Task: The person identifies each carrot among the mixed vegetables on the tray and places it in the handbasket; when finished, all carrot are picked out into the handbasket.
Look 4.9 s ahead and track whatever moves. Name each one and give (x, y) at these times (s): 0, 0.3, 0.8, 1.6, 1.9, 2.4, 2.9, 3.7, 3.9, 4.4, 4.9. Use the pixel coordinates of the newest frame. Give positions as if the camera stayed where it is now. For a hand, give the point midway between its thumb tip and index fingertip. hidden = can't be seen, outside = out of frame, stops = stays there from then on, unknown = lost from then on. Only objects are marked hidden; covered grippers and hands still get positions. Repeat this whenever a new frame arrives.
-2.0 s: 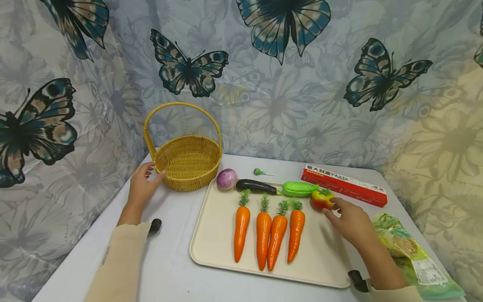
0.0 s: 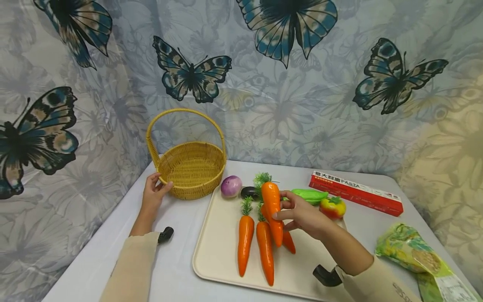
orange toy carrot: (273, 210) (275, 200) (236, 182) (189, 161) (184, 167) (183, 176) (191, 175) stops
orange toy carrot: (287, 239) (287, 239) (287, 239) (287, 239) (287, 239) (287, 239) (287, 239) (287, 239) (287, 239) (285, 229) (284, 221)
right hand: (279, 205) (278, 196) (242, 180) (195, 159) (192, 169) (194, 177) (205, 170) (278, 201) (285, 210) (291, 225) (291, 216)

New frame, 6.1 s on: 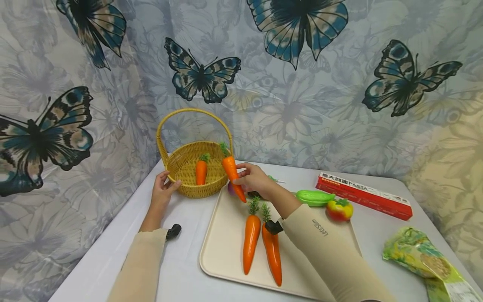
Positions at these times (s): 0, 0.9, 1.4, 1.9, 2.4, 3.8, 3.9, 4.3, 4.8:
orange toy carrot: (233, 176) (213, 154) (211, 159) (204, 173) stops
orange toy carrot: (272, 251) (272, 251) (272, 251) (272, 251) (272, 251) (277, 238) (273, 231) (252, 205) (223, 176)
right hand: (239, 175) (221, 153) (221, 155) (227, 162) (259, 189) (280, 225) (278, 219) (258, 195) (229, 168)

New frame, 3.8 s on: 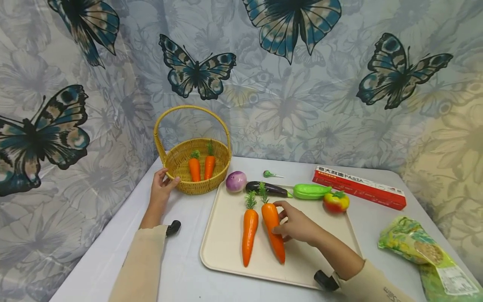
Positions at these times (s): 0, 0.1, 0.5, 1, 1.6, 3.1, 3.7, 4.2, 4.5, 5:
orange toy carrot: (274, 231) (270, 223) (249, 199) (220, 172) (207, 151) (210, 167) stops
orange toy carrot: (249, 235) (249, 235) (249, 235) (249, 235) (249, 235) (249, 235) (249, 235) (247, 235) (248, 236) (241, 218)
right hand: (278, 219) (275, 213) (255, 190) (226, 165) (214, 145) (232, 172) (257, 202) (255, 223) (254, 225) (248, 209)

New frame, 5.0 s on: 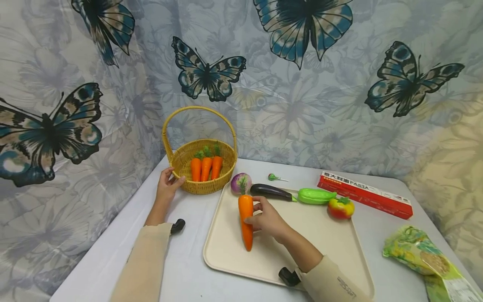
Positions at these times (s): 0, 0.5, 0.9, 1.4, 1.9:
orange toy carrot: (246, 220) (234, 195) (215, 173) (195, 157) (191, 163)
right hand: (253, 210) (241, 186) (220, 165) (202, 147) (198, 156)

